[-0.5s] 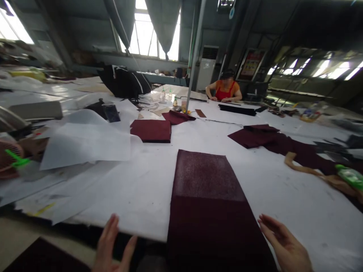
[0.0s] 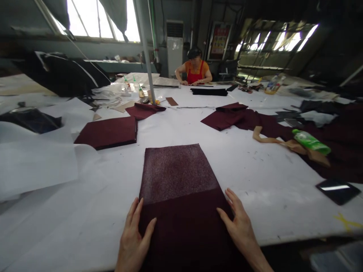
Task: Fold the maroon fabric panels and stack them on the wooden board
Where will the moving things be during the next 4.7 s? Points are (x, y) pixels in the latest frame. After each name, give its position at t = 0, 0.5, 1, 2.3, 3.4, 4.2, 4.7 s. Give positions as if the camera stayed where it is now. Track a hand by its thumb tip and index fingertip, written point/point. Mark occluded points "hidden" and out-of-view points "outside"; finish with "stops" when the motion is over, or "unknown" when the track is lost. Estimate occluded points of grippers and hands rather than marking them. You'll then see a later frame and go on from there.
maroon fabric panel: (188, 236) (188, 236) (188, 236) (194, 235) (195, 238) (193, 240) (190, 242)
left hand: (152, 218)/(142, 199) (153, 219)/(142, 200) (147, 231)/(140, 210) (150, 220)/(150, 208) (151, 225)/(150, 211) (156, 221)/(151, 223) (156, 223)/(149, 222)
right hand: (222, 207)/(226, 192) (225, 208)/(231, 192) (227, 220)/(234, 201) (161, 208)/(158, 208) (160, 215)/(156, 216) (212, 208)/(213, 198) (180, 208)/(175, 199)

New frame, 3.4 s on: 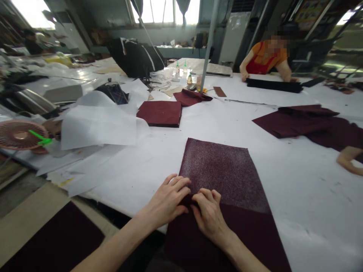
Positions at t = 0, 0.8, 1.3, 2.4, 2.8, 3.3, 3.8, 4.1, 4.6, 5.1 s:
maroon fabric panel: (222, 243) (219, 244) (216, 245) (214, 237) (213, 238) (215, 238) (221, 242) (223, 245) stops
left hand: (185, 209)/(187, 197) (189, 208)/(185, 207) (189, 210)/(184, 206) (171, 201)/(180, 198) (172, 202)/(179, 199) (173, 203)/(179, 198) (179, 211)/(185, 199) (179, 213)/(189, 198) (184, 215)/(197, 200) (196, 217)/(209, 203)
right hand: (195, 205)/(191, 205) (253, 226)/(257, 216) (219, 210)/(215, 198) (197, 204)/(185, 200) (196, 206)/(184, 201) (196, 207)/(184, 201) (194, 207)/(185, 201) (203, 208)/(193, 202) (221, 212)/(210, 204) (234, 216)/(223, 208)

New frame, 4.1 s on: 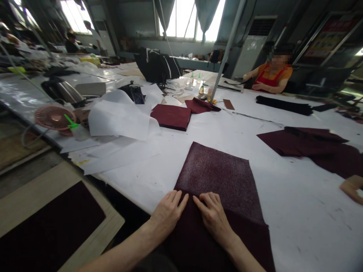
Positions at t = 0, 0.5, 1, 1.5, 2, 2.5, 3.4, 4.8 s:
maroon fabric panel: (214, 243) (215, 245) (217, 247) (221, 248) (226, 250) (223, 249) (226, 251) outside
left hand: (178, 206)/(188, 194) (182, 209)/(195, 198) (192, 213)/(206, 202) (204, 217)/(220, 208) (216, 222)/(231, 214) (229, 227)/(242, 219) (210, 216)/(219, 207) outside
right hand: (200, 204)/(191, 197) (216, 211)/(207, 202) (228, 217)/(218, 208) (241, 222)/(231, 213) (256, 230)/(245, 220) (265, 235)/(255, 223) (262, 239)/(256, 223) outside

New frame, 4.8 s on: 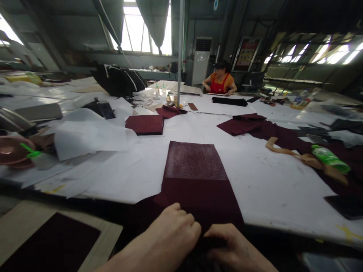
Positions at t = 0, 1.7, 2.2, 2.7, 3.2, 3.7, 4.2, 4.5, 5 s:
maroon fabric panel: (179, 234) outside outside outside outside outside outside outside outside
left hand: (193, 240)/(191, 243) outside outside outside outside outside outside outside outside
right hand: (211, 256)/(206, 255) outside (47, 264)/(72, 255) (50, 234)/(69, 230) (68, 229)/(80, 230) (71, 229)/(83, 230) (72, 228)/(83, 230) (73, 226)/(79, 230) (74, 226)/(78, 230)

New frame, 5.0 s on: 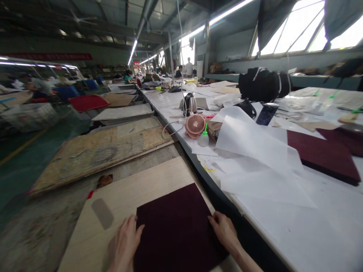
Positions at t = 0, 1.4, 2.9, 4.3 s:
maroon fabric panel: (177, 233) (201, 216) stops

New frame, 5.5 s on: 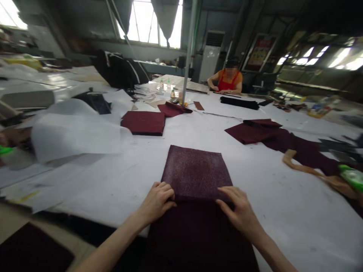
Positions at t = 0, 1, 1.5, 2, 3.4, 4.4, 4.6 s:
maroon fabric panel: (200, 238) (192, 228) (192, 229) (193, 230) (203, 239) (207, 237) (208, 236)
left hand: (176, 205)/(172, 202) (158, 201)/(165, 197) (158, 203)/(164, 198) (154, 203)/(161, 198) (172, 210)/(186, 196) (193, 213)/(206, 201) (197, 214)/(210, 203)
right hand: (221, 200)/(219, 191) (178, 201)/(169, 199) (178, 202)/(169, 199) (178, 203)/(168, 200) (203, 204)/(196, 201) (226, 209)/(216, 204) (230, 209)/(221, 205)

